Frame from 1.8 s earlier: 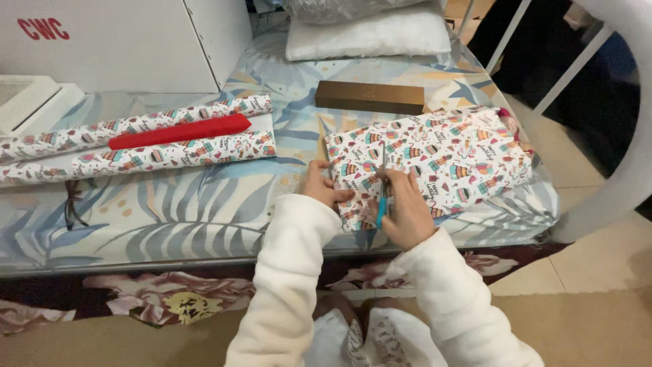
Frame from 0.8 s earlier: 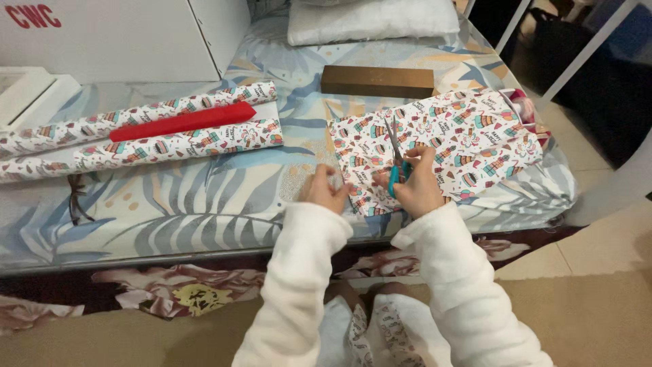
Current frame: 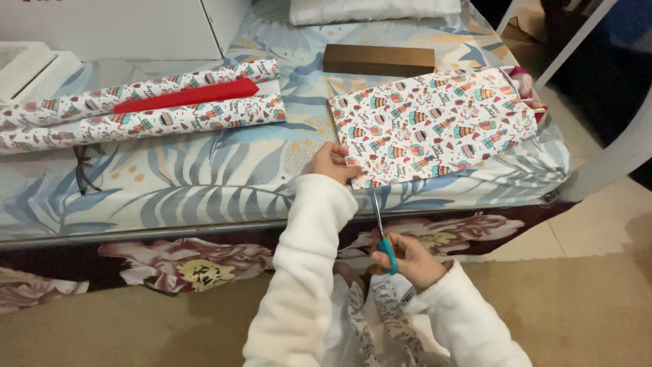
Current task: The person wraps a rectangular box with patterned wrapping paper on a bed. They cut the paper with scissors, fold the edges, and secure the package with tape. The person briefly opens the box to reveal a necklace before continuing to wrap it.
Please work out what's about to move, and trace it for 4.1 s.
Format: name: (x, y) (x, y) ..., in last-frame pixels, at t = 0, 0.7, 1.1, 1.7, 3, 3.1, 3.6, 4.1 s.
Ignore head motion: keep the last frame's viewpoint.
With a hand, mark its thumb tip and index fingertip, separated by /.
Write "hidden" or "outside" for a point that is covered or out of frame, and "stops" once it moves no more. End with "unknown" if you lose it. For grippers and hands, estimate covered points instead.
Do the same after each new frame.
teal-handled scissors: (383, 236) (376, 224) (372, 219) (371, 213) (364, 203) stops
left hand: (361, 170)/(343, 153) (351, 181)/(353, 160) (350, 183)/(353, 161) (351, 184)/(353, 158) (343, 167)/(335, 134) stops
right hand: (376, 255)/(384, 253) (370, 240)/(379, 230) (367, 233)/(377, 224) (364, 227)/(376, 219) (360, 216)/(370, 210) (359, 215)/(369, 210) (365, 220)/(367, 227) (374, 219)/(373, 219)

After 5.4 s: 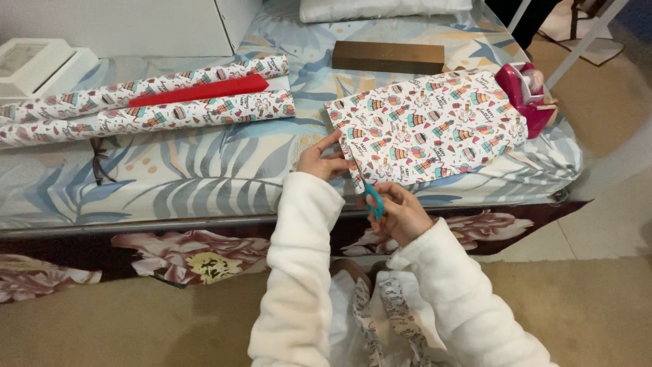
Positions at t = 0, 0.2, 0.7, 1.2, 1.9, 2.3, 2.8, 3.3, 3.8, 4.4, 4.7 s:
teal-handled scissors: (368, 187) (368, 186) (366, 180) (364, 183) (365, 178) (363, 180) (361, 175) (362, 169) (362, 172) (361, 173) (358, 167)
sheet of patterned wrapping paper: (428, 128) (428, 128) (428, 128) (428, 127) (430, 131) (430, 133) (435, 133) (438, 133) (434, 133) (439, 135) (445, 135)
left hand: (350, 165)/(341, 132) (350, 166)/(341, 132) (351, 165)/(342, 132) (340, 157)/(337, 129) (341, 151)/(339, 121) (342, 153)/(339, 121) (343, 157)/(341, 123) (346, 160)/(342, 125) (343, 163)/(339, 128) (338, 139)/(332, 106) (341, 142)/(334, 107)
right hand: (377, 196)/(373, 192) (377, 200)/(373, 193) (374, 191)/(370, 187) (373, 194)/(368, 187) (373, 189)/(367, 183) (372, 191)/(366, 183) (371, 185)/(365, 179) (371, 179)/(365, 174) (370, 183)/(364, 177) (373, 185)/(367, 179) (368, 178)/(362, 174)

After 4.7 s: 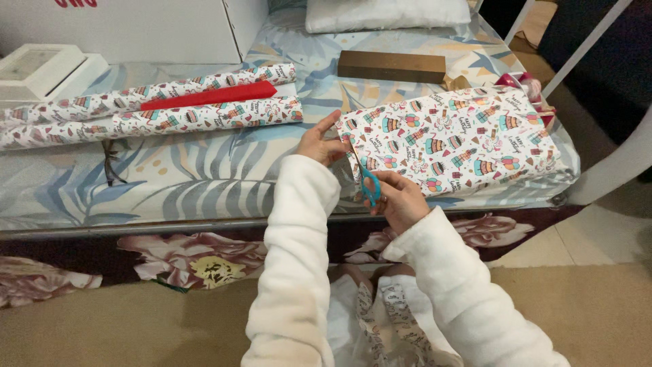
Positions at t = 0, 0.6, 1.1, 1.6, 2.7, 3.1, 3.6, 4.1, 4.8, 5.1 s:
teal-handled scissors: (364, 171) (362, 170) (359, 168) (357, 159) (353, 150) (352, 148) (351, 146) (364, 133) (444, 149) (477, 151)
sheet of patterned wrapping paper: (448, 141) (441, 150) (439, 152) (438, 152) (442, 156) (441, 155) (447, 157) (447, 157) (438, 166) (392, 129)
thin strip of wrapping paper: hidden hidden hidden hidden (348, 179) (347, 178) (345, 175) (330, 151) hidden hidden
left hand: (346, 147)/(339, 113) (345, 150)/(336, 113) (344, 149)/(335, 113) (344, 149)/(333, 112) (346, 154)/(335, 114) (345, 155)/(333, 115) (346, 156)/(333, 116) (333, 162)/(331, 144) (366, 154)/(345, 125) (322, 124)/(294, 89)
right hand: (374, 181)/(368, 178) (370, 181)/(366, 176) (367, 177)/(362, 171) (364, 167)/(359, 163) (359, 155)/(356, 154) (357, 155)/(354, 152) (355, 152)/(352, 149) (370, 139)/(367, 138) (454, 160)/(450, 153) (480, 169)/(487, 154)

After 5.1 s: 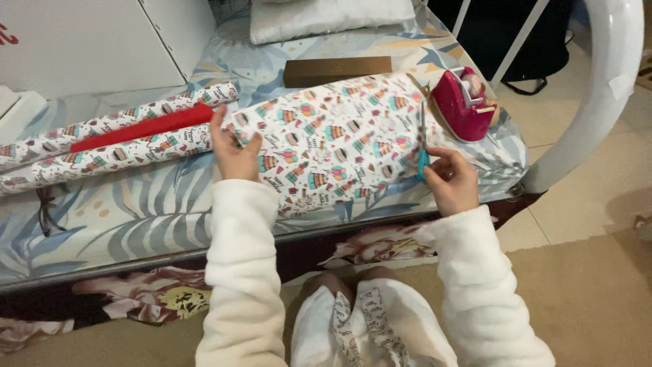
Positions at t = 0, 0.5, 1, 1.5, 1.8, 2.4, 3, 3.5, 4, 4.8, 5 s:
sheet of patterned wrapping paper: (326, 141) (295, 128) (398, 85) (355, 127) (356, 124) (350, 132) (326, 139) (306, 126) (308, 130) (329, 135) (338, 133)
long brown gift box: (337, 70) (337, 70) (337, 70) (337, 70) (337, 70) (337, 70) (337, 70) (340, 69) (339, 71) (411, 19) (437, 46)
left hand: (261, 140)/(225, 108) (226, 167)/(178, 132) (239, 137)/(192, 114) (272, 139)/(273, 117) (350, 199)/(366, 182) (309, 194)/(296, 168) (282, 211)/(288, 193) (286, 197)/(291, 188) (285, 197)/(288, 190) (412, 140)/(419, 110) (371, 186)/(368, 125)
right hand: (424, 169)/(430, 152) (402, 135)/(422, 93) (396, 127)/(399, 129) (353, 197)/(343, 184) (343, 209)/(331, 186) (401, 205)/(372, 180) (379, 183)/(374, 161) (381, 84)/(391, 43) (367, 97)/(382, 65) (447, 81)/(485, 42) (465, 109)/(504, 77)

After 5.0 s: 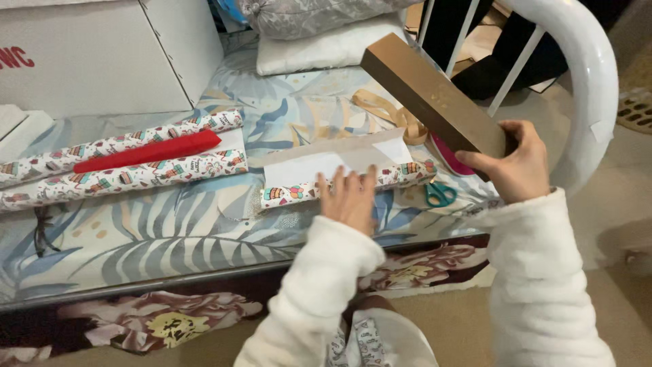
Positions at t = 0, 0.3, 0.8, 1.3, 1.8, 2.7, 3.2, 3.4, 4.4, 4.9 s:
sheet of patterned wrapping paper: (341, 170) (345, 174) (354, 167) (384, 140) (371, 152) (355, 166) (360, 166) (359, 162) (347, 168) (332, 177)
long brown gift box: (436, 99) (447, 148) (393, 168) (434, 165) (393, 159) (340, 179) (361, 173) (361, 166) (346, 167) (337, 176)
left hand: (371, 222)/(370, 164) (286, 222)/(289, 188) (392, 246)/(383, 196) (373, 216)/(405, 183) (363, 185)/(364, 176) (345, 213)/(326, 185) (351, 174)/(340, 155) (365, 182)/(355, 159) (325, 217)/(332, 178) (290, 193)/(310, 168)
right hand: (462, 155)/(497, 128) (464, 190)/(492, 171) (431, 195)/(452, 169) (455, 197)/(499, 172) (445, 187)/(438, 175) (355, 207)/(382, 181) (381, 202)/(381, 192) (389, 195)/(385, 183) (351, 196)/(347, 185) (350, 210)/(356, 195)

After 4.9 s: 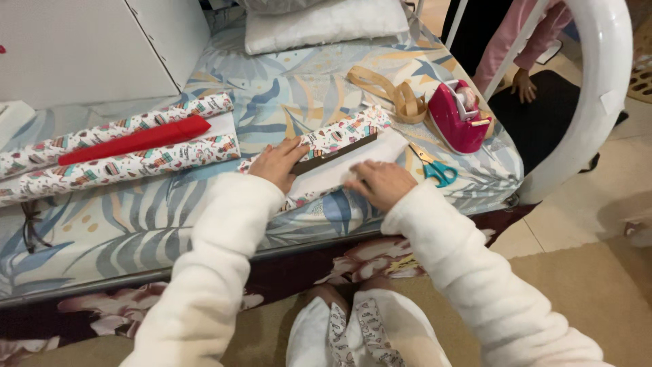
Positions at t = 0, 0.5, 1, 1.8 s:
long brown gift box: (334, 154) (319, 160) (325, 158) (326, 156)
left hand: (286, 175)/(305, 148) (320, 172)/(311, 156) (311, 184)/(313, 155) (307, 176)/(313, 158)
right hand: (348, 191)/(354, 174) (359, 161)/(357, 138) (368, 162)/(368, 138) (367, 160)/(366, 140)

